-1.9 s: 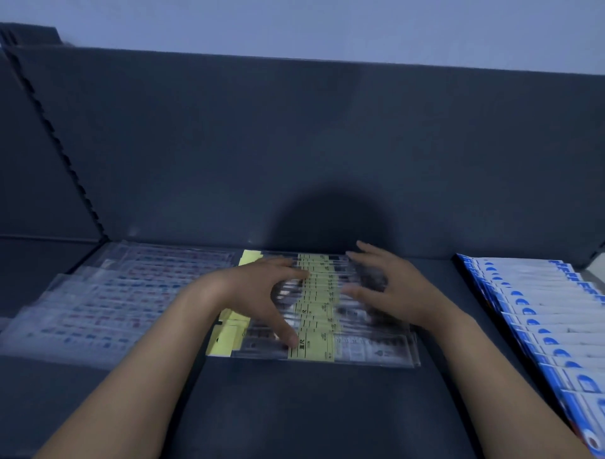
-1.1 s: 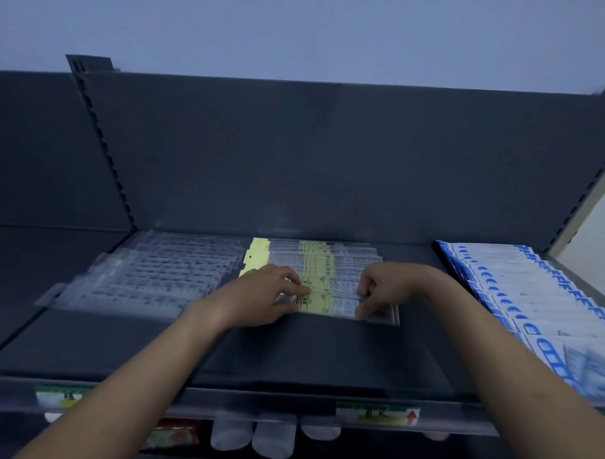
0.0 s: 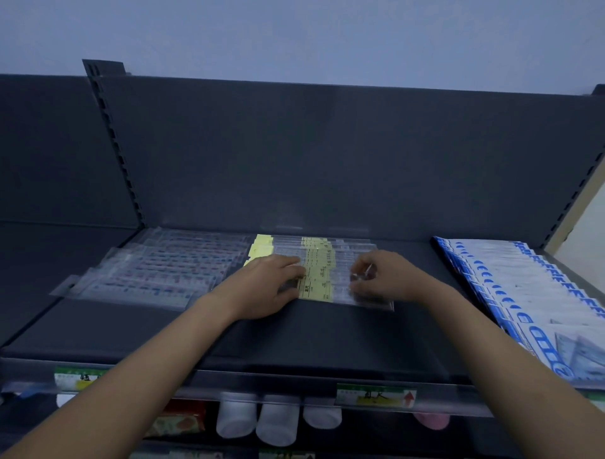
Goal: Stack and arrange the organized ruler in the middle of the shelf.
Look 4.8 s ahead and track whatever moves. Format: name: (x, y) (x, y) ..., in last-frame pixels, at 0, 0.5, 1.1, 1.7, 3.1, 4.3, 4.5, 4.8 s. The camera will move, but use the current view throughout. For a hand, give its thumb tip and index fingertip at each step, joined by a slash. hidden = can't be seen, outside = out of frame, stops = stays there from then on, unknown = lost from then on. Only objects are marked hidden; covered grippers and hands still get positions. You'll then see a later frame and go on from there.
bunch of packaged rulers with yellow labels: (317, 270) (317, 270) (315, 272) (315, 280) (315, 284) (316, 277) stops
left hand: (298, 285)/(307, 264) (297, 292)/(305, 267) (304, 286)/(291, 246) (310, 266)/(294, 237) (311, 265)/(304, 240) (288, 282)/(295, 276) (290, 278)/(294, 274) (290, 273)/(291, 269)
right hand: (348, 287)/(351, 274) (353, 285)/(352, 279) (332, 290)/(337, 259) (333, 271)/(355, 244) (342, 254)/(365, 248) (353, 252)/(366, 247) (356, 251)/(366, 247) (337, 247)/(352, 237)

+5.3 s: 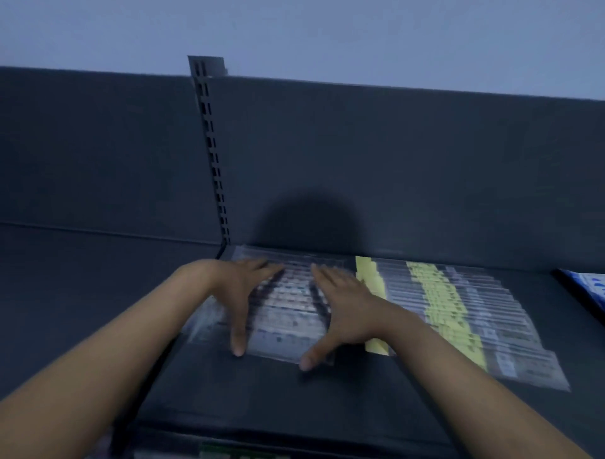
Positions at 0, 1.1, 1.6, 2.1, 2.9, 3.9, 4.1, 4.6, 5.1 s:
bunch of clear rulers with red and blue print: (279, 305) (278, 264) (289, 260) (288, 262) (286, 264) (287, 272) (287, 276) (282, 286) (274, 300)
left hand: (238, 354)/(284, 263) (264, 287)/(270, 262) (269, 274)/(269, 254) (261, 274)/(265, 248) (267, 278)/(266, 254) (274, 260)/(281, 242) (275, 269)/(281, 246) (274, 280)/(269, 249) (269, 303)/(264, 265)
right hand: (305, 366)/(312, 264) (292, 285)/(303, 258) (317, 280)/(319, 258) (324, 283)/(319, 249) (324, 280)/(309, 254) (304, 263)/(314, 245) (306, 273)/(317, 253) (300, 280)/(319, 256) (285, 304)/(307, 269)

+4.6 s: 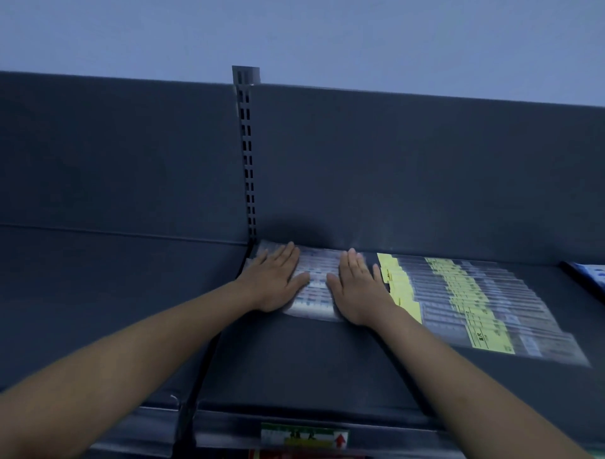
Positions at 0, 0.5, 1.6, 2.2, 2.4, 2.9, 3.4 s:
bunch of clear rulers with red and blue print: (314, 281) (310, 293) (312, 306) stops
left hand: (307, 275)/(297, 247) (306, 295)/(295, 261) (307, 275)/(293, 246) (309, 272)/(298, 246) (318, 298)/(302, 255) (303, 351)/(292, 277) (337, 332)/(301, 298)
right hand: (330, 275)/(345, 252) (321, 296)/(336, 265) (325, 278)/(344, 253) (329, 274)/(347, 252) (333, 287)/(350, 256) (329, 329)/(344, 275) (352, 342)/(374, 287)

